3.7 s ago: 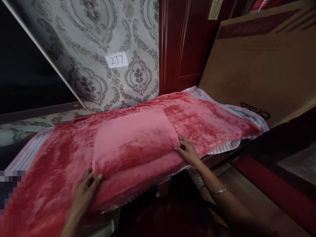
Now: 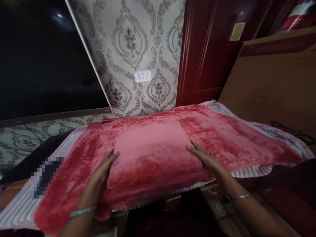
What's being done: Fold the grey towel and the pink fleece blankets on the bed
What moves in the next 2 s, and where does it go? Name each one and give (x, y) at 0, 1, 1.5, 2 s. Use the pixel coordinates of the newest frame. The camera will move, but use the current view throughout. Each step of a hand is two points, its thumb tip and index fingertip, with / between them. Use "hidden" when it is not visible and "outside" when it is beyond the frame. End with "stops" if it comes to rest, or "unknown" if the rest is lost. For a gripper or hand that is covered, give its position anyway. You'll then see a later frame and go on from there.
left hand: (119, 152)/(117, 150) (128, 130)/(121, 123) (141, 134)/(137, 130) (141, 133)/(137, 130)
right hand: (188, 146)/(187, 139) (171, 129)/(174, 118) (157, 133)/(159, 129) (157, 133)/(159, 128)

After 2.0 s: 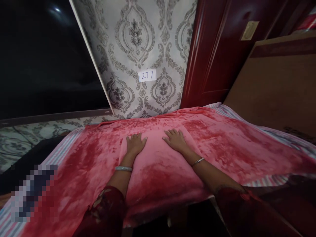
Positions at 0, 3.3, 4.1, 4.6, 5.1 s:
small folded pink fleece blanket: (160, 168) (168, 158) hidden hidden hidden
left hand: (145, 138)/(141, 134) (158, 136)/(160, 124) unknown
right hand: (163, 138)/(164, 132) (204, 154)/(211, 138) unknown

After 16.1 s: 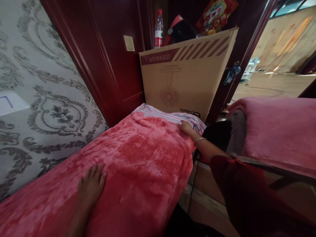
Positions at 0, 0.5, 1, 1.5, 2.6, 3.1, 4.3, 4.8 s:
large coral-pink fleece blanket: (111, 184) (114, 179) (112, 181) (108, 177) hidden (111, 182) (125, 196) (125, 196)
left hand: (103, 172)/(102, 165) (103, 174)/(102, 166) (103, 174)/(102, 165) (108, 174)/(106, 165) (140, 152)/(136, 144) unknown
right hand: (181, 125)/(181, 122) (189, 119)/(189, 119) (185, 121)/(185, 120) (165, 132)/(164, 128) unknown

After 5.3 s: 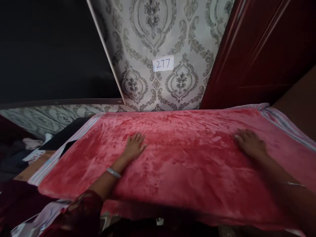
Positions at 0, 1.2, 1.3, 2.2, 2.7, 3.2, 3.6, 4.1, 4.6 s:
large coral-pink fleece blanket: (180, 158) (180, 158) (180, 158) (173, 156) (173, 157) (180, 157) (180, 154) (177, 156) (175, 158)
left hand: (146, 144)/(145, 136) (126, 146)/(127, 144) (127, 146)/(128, 144) (123, 142)/(125, 144) (122, 141)/(124, 143) (124, 142)/(126, 144) (123, 144)/(126, 145) (102, 150)/(103, 151) (97, 142)/(100, 142)
right hand: (236, 135)/(233, 128) (205, 148)/(204, 142) (206, 148)/(204, 142) (160, 149)/(160, 143) (147, 152)/(148, 141) (149, 147)/(148, 148) stops

